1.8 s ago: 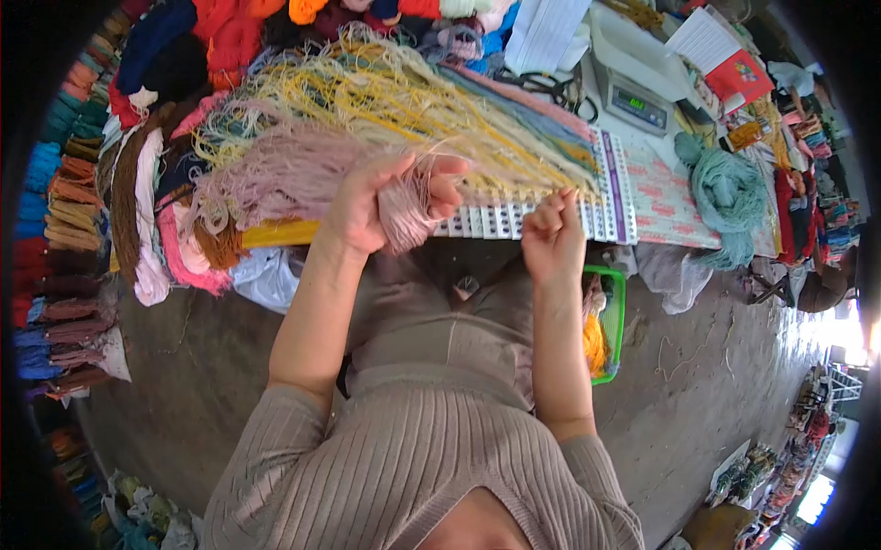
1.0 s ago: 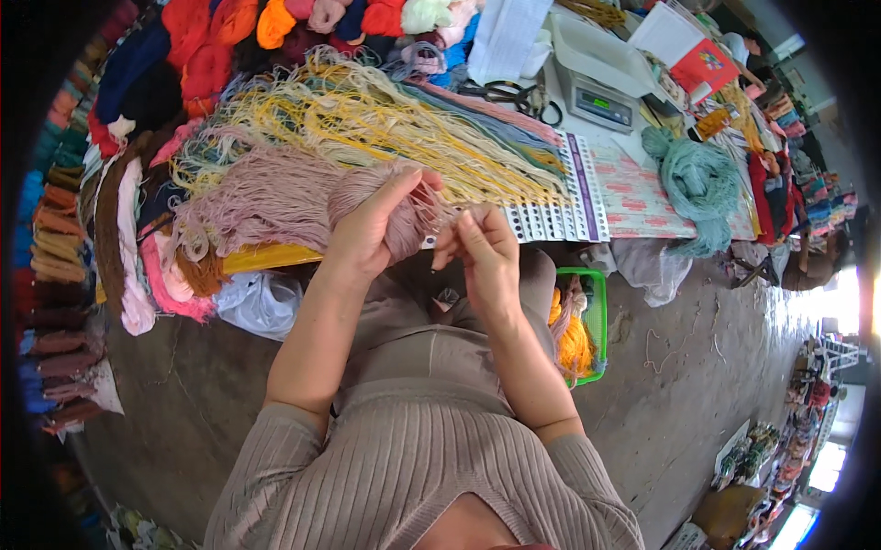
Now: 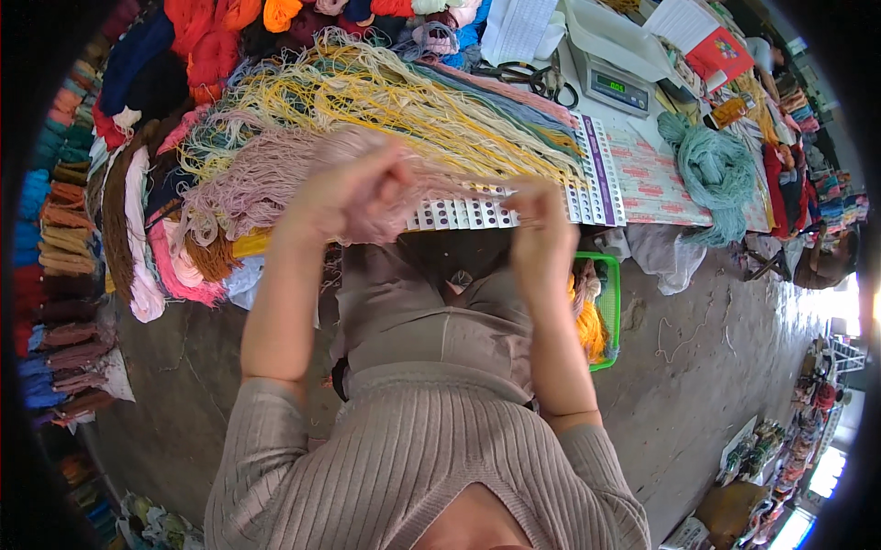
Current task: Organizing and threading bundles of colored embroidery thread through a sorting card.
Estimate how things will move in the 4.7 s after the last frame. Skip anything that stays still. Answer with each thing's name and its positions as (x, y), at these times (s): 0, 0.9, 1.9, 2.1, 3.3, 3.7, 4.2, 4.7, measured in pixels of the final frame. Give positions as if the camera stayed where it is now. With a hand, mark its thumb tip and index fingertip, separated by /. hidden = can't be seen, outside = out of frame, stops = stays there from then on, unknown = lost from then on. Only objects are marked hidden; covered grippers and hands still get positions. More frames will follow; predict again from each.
large dusty pink thread bundle: (351, 172) (189, 112) (384, 167) (384, 164) (410, 169) (343, 170) (393, 183) (407, 183)
thin bunch of pink strands: (465, 186) (664, 333) (539, 246) (543, 248) (498, 191) (457, 179) (463, 185) (471, 184)
left hand: (392, 137)/(397, 169) (121, 47)/(140, 18) (501, 194)/(502, 200) (503, 193)/(499, 206) (506, 177)/(505, 186) (320, 118)/(330, 116) (451, 184)/(462, 158) (468, 188)/(463, 153)
right hand: (521, 194)/(521, 193) (697, 289)/(693, 281) (511, 196)/(510, 201) (510, 194)/(513, 189) (501, 199)/(508, 191) (502, 204)/(505, 197) (508, 195)/(516, 191) (506, 192)/(513, 186)

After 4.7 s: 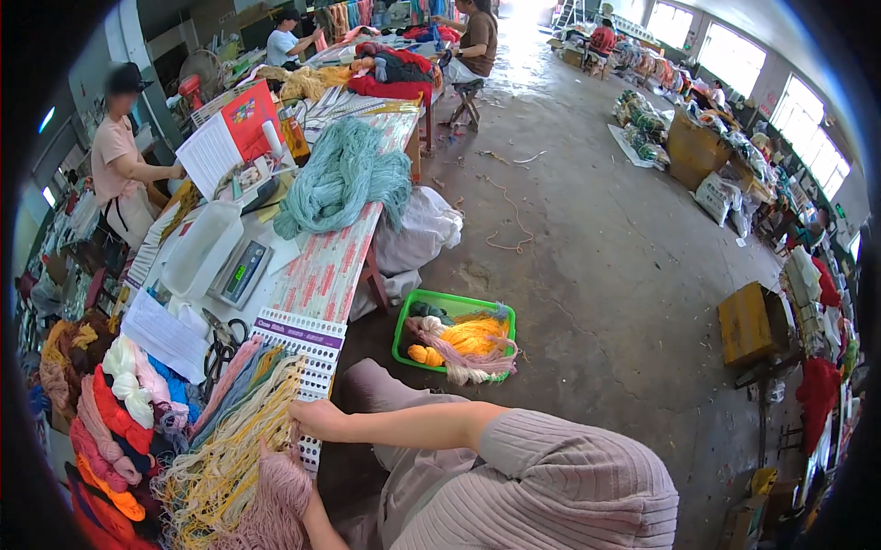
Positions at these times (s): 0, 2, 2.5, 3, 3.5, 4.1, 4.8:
large dusty pink thread bundle: (279, 492) hidden (264, 528) (254, 532) (251, 538) stops
thin bunch of pink strands: (292, 443) (267, 499) hidden hidden hidden hidden hidden
right hand: (298, 426)/(294, 419) (303, 450)/(299, 439) (285, 482)/(285, 481) (273, 466)/(280, 476) (278, 475)/(284, 480) (279, 487)/(286, 495) (269, 492)/(272, 495)

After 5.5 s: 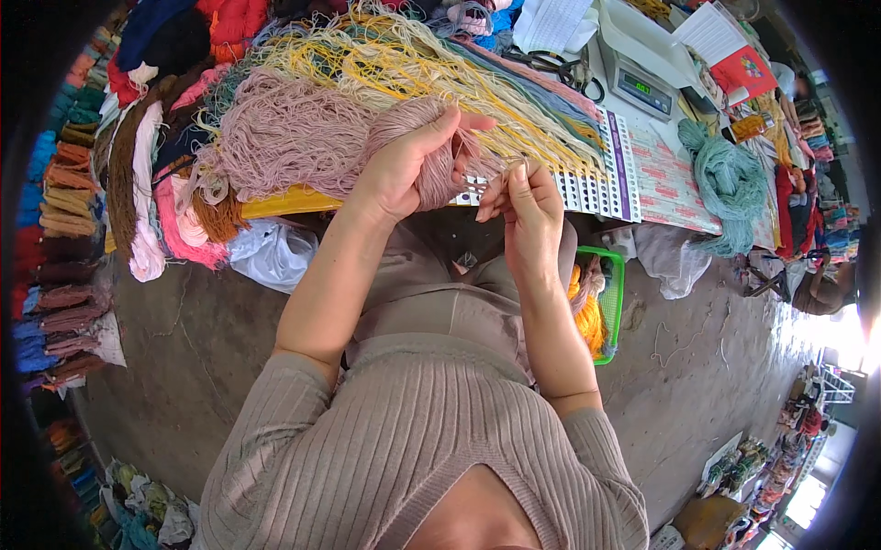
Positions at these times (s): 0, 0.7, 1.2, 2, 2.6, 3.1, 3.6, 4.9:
large dusty pink thread bundle: (385, 137) (395, 135) (402, 133) (391, 135) (386, 141) (330, 121) (214, 91) (413, 139)
thin bunch of pink strands: (486, 162) (490, 162) (496, 161) (504, 158) (478, 152) (534, 144) (633, 284) (570, 232)
left hand: (450, 111)/(489, 125) (455, 108)/(495, 126) (455, 103)/(502, 123) (456, 112)/(484, 155) (469, 124)/(502, 140) (294, 49)/(291, 63) unknown
right hand: (521, 168)/(506, 177) (527, 170)/(512, 184) (530, 169)/(516, 180) (553, 170)/(541, 182) (491, 160)/(482, 160) (685, 207)/(670, 190) (756, 361)/(750, 359) (542, 171)/(540, 181)

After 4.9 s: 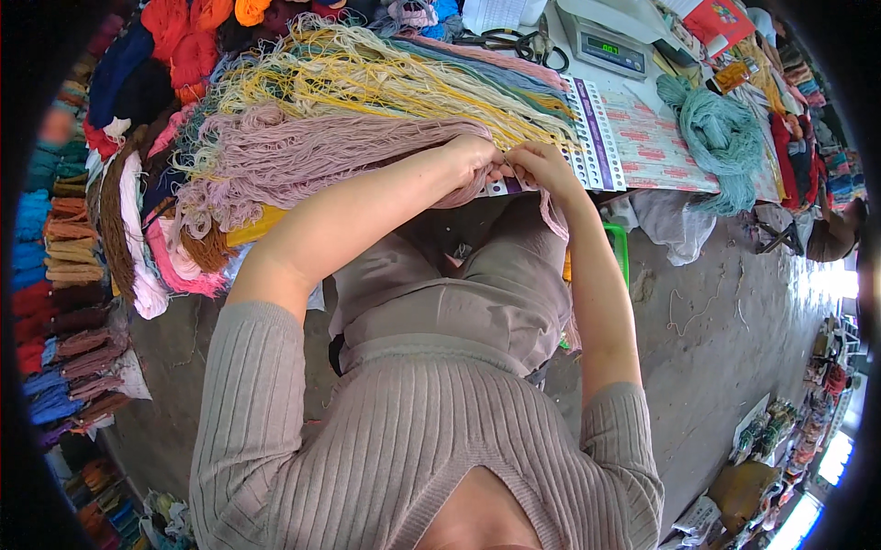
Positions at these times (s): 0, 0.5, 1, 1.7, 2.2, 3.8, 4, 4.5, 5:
large dusty pink thread bundle: (379, 143) (390, 147) (405, 143) (307, 135) (405, 153) (278, 98) (393, 133) (385, 128) (376, 127)
thin bunch of pink strands: (551, 213) (509, 159) (530, 207) (429, 131) (491, 164) (402, 136) hidden hidden hidden
left hand: (506, 160)/(509, 163) (483, 152)/(486, 163) (490, 137)/(504, 127) (340, 94)/(349, 101) (457, 145)/(461, 100) (335, 27)/(347, 24) (471, 110)/(499, 121) (443, 95)/(484, 109) (436, 93)/(476, 108)
right hand: (512, 154)/(513, 165) (507, 163)/(516, 158) (520, 160)/(523, 151) (506, 170)/(512, 165) (516, 173)/(525, 163) (509, 170)/(517, 163) (473, 159)/(474, 154) (511, 158)/(499, 169) (517, 161)/(503, 175)

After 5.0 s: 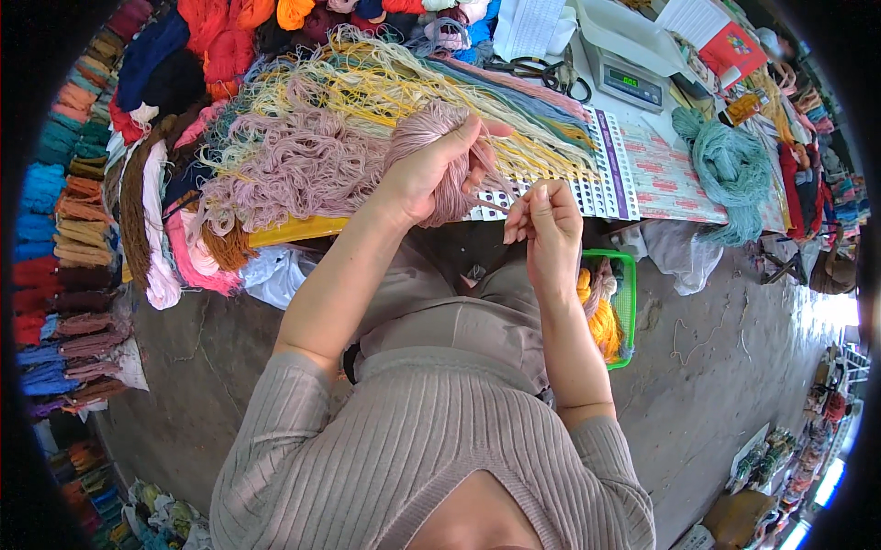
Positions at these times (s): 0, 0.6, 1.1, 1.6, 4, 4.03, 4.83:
large dusty pink thread bundle: (413, 144) (421, 139) (414, 138) (408, 148) (409, 145) (407, 145) (207, 150)
thin bunch of pink strands: (498, 188) (501, 191) (496, 188) (520, 158) (500, 151) (497, 151) (630, 270)
left hand: (472, 116)/(506, 133) (476, 115)/(510, 133) (474, 107)/(512, 126) (460, 104)/(502, 157) (450, 101)/(493, 119) (446, 99)/(490, 118) (88, 108)/(96, 100)
right hand: (542, 186)/(528, 199) (537, 191)/(523, 204) (534, 188)/(519, 196) (578, 179)/(564, 182) (519, 171)/(507, 181) (514, 174)/(502, 186) (758, 331)/(755, 327)

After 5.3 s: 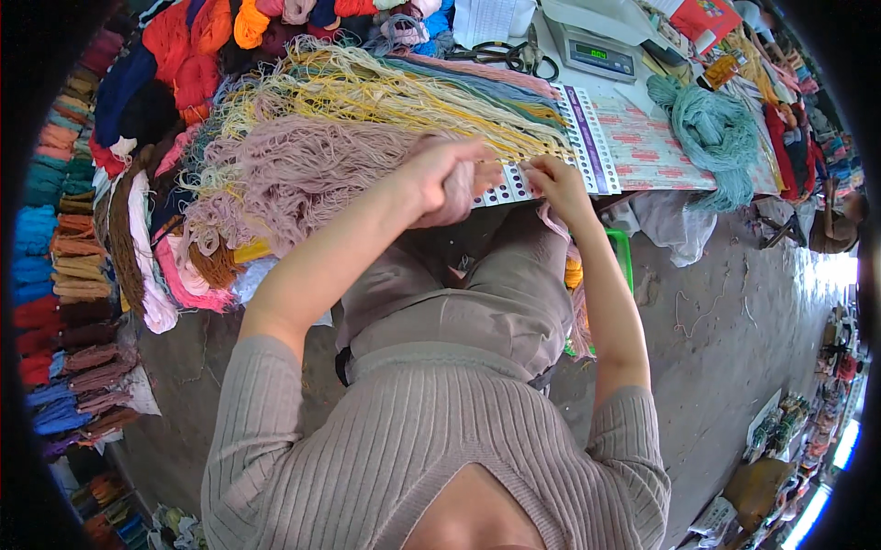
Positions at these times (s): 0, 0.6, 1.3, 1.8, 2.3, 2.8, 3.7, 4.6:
large dusty pink thread bundle: (385, 162) (387, 156) (404, 159) (412, 151) (415, 153) (382, 157) (390, 155) (210, 123)
thin bunch of pink strands: (553, 223) (558, 224) (548, 218) (531, 195) (498, 159) (492, 166) (502, 162) (388, 150)
left hand: (484, 138)/(495, 156) (511, 171)/(514, 173) (484, 157)/(488, 167) (483, 129)/(499, 120) (467, 128)/(478, 133) (457, 138)/(445, 102) (474, 142)/(458, 134) (227, 47)/(219, 42)
right hand: (528, 172)/(528, 171) (521, 169)/(522, 173) (513, 171)/(522, 164) (525, 170)/(530, 162) (508, 177)/(515, 166) (526, 171)/(533, 166) (505, 174)/(515, 158) (510, 179)/(520, 171)

